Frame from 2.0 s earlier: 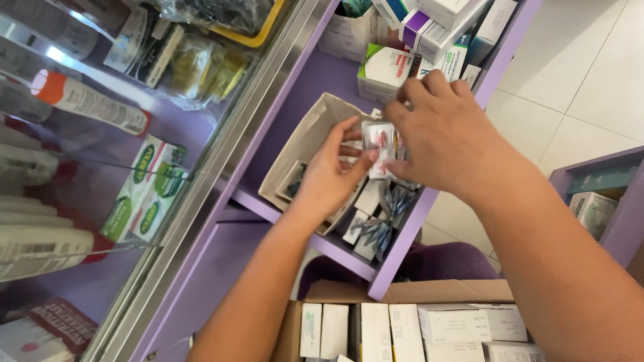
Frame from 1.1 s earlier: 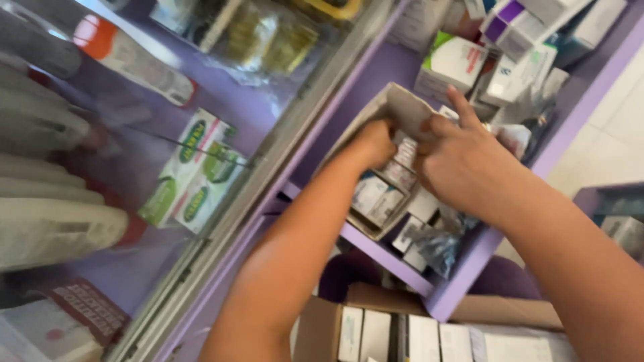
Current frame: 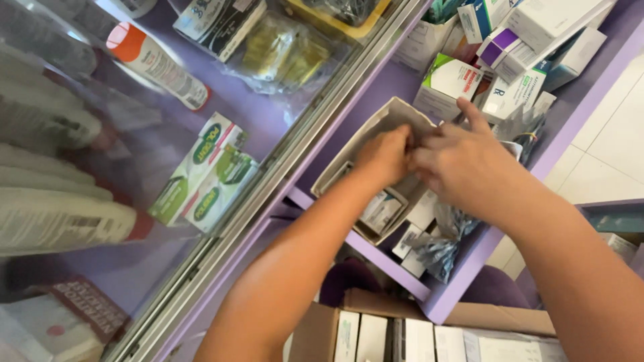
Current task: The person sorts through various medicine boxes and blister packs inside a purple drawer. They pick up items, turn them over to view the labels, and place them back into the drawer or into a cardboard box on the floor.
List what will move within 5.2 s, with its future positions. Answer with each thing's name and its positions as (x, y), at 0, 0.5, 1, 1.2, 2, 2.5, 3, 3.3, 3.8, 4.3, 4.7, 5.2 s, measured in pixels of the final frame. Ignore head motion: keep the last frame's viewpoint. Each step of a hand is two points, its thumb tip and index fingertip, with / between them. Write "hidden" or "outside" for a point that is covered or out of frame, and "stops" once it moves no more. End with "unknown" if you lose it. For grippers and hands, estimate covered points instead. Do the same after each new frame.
bundle of orange-and-black capsule blister packs: hidden (458, 163) (486, 198) (492, 199) (501, 194) (520, 213) (522, 217) (532, 240) (524, 221) (536, 222) (490, 172) (408, 144)
left hand: (417, 156)/(407, 144) (438, 159)/(423, 150) (462, 202)/(452, 185) (466, 210)/(461, 191) (479, 197)/(454, 179) (488, 215)/(494, 190) (493, 220)/(490, 193) (557, 265)/(512, 190) (526, 227)/(526, 187) (498, 213)/(515, 180) (441, 173)/(426, 168) (387, 138)/(386, 135)
right hand: (429, 180)/(415, 167) (485, 140)/(483, 124) (515, 187)/(545, 145) (519, 198)/(524, 163) (522, 197)/(532, 153) (527, 212)/(564, 170) (534, 215)/(565, 167) (560, 226)/(508, 176) (568, 179)/(514, 170) (598, 198)/(523, 164) (488, 171)/(509, 110) (397, 166)/(408, 129)

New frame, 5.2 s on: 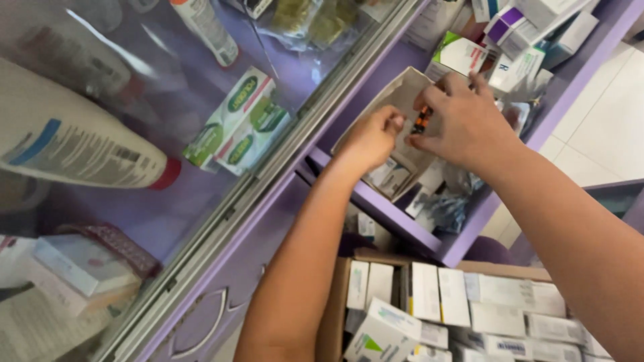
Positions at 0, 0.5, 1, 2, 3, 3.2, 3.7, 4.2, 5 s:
bundle of orange-and-black capsule blister packs: (423, 121) (428, 136) hidden hidden hidden hidden hidden hidden hidden
bundle of white tablet blister packs with red print: (513, 118) (513, 118) (513, 118) (466, 148) (476, 141) (476, 145) (491, 141) (493, 145) (499, 149)
left hand: (401, 118)/(400, 117) (415, 131)/(425, 124) (422, 146)/(423, 141) (438, 128)/(449, 111) (450, 142)/(444, 125) (458, 138)/(450, 112) (477, 122)/(465, 106) (457, 147)/(452, 132) (475, 164)/(460, 120)
right hand: (411, 142)/(422, 107) (422, 145)/(426, 116) (424, 139)/(448, 131) (496, 142)/(500, 112) (499, 153)/(536, 112) (488, 162)/(529, 114) (517, 150)/(548, 117) (524, 152)/(556, 113) (556, 139)/(550, 117)

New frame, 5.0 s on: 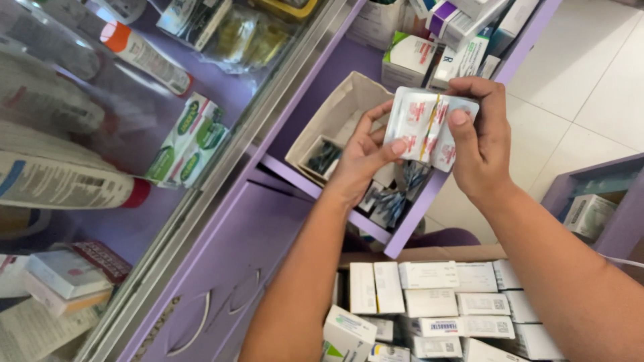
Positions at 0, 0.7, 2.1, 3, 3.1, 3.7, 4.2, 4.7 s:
bundle of white tablet blister packs with red print: (431, 128) (410, 121) (417, 104) (364, 93) (356, 86) (362, 98) (348, 105) (353, 115)
left hand: (402, 145)/(395, 106) (400, 141)/(397, 124) (369, 121)/(369, 106) (359, 112)/(346, 97) (356, 105)/(342, 105) (359, 119)/(345, 105) (359, 132)/(347, 109) (356, 138)/(354, 122)
right hand: (456, 111)/(456, 92) (445, 119)/(442, 92) (440, 121)/(454, 80) (412, 133)/(417, 94) (412, 125)/(418, 86) (387, 126)/(386, 77) (384, 140)/(354, 106) (373, 148)/(366, 131)

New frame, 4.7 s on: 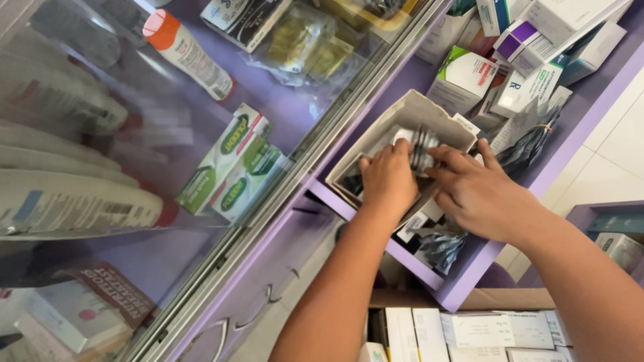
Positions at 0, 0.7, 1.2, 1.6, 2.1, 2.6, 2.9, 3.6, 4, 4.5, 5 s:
bundle of white tablet blister packs with red print: (420, 151) (422, 153) (432, 156) (437, 157) (445, 165) (449, 167) (502, 176) (502, 176) (502, 176) hidden hidden
rubber-banded bundle of silver foil medicine strips: (531, 138) (531, 138) (531, 138) (531, 138) (531, 138) (531, 138) (531, 138) (527, 140) (526, 140) (517, 154) (488, 133)
left hand: (407, 170)/(407, 151) (414, 177)/(411, 155) (407, 161)/(403, 152) (411, 164)/(406, 158) (424, 170)/(414, 153) (436, 173)/(429, 141) (496, 162)/(499, 133) (548, 174)/(541, 136) (539, 168)/(543, 132) (545, 150)/(542, 116) (524, 155)/(488, 103)
right hand: (439, 193)/(427, 168) (439, 198)/(430, 172) (441, 197)/(438, 172) (441, 201)/(438, 171) (456, 192)/(450, 171) (524, 183)/(523, 164) (570, 173)/(567, 155) (600, 174)/(611, 136) (586, 174)/(594, 144) (599, 172)/(642, 130) (543, 166)/(530, 143)

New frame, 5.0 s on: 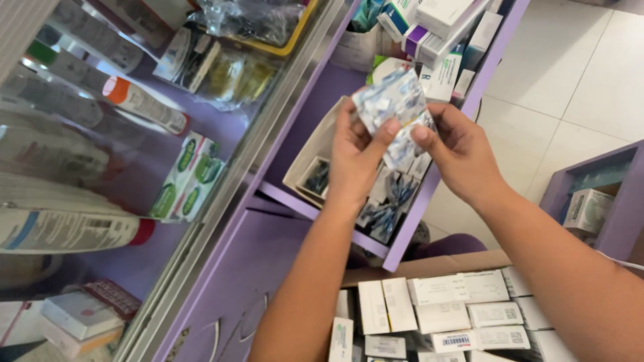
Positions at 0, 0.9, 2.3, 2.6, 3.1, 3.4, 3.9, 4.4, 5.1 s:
rubber-banded bundle of silver foil medicine strips: (395, 117) (405, 115) (409, 110) (411, 111) (404, 110) (408, 112) (408, 114) (413, 119) (411, 119)
left hand: (392, 124)/(368, 93) (385, 121)/(392, 104) (400, 132)/(391, 104) (402, 134)/(392, 112) (391, 130)/(373, 98) (391, 134)/(386, 107) (393, 137)/(387, 120) (396, 138)/(387, 121) (388, 142)/(390, 124)
right hand: (418, 130)/(412, 115) (425, 120)/(420, 116) (433, 118)/(440, 102) (429, 119)/(446, 103) (425, 123)/(436, 109) (435, 121)/(433, 119) (434, 118)/(440, 101) (429, 124)/(433, 116) (438, 126)/(446, 92)

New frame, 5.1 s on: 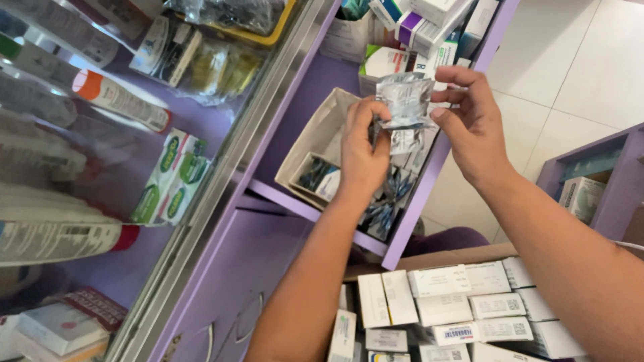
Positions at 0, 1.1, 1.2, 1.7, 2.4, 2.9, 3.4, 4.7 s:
left hand: (382, 134)/(384, 115) (380, 138)/(388, 118) (378, 139)/(388, 119) (382, 139)/(398, 117) (386, 134)/(387, 111) (394, 127)/(386, 101) (381, 118)/(370, 97) (386, 140)/(400, 121)
right hand: (433, 115)/(440, 79) (430, 110)/(435, 93) (427, 110)/(434, 92) (435, 106)/(442, 99) (429, 107)/(438, 103) (435, 103)/(443, 98) (429, 110)/(430, 102) (434, 105)/(438, 93)

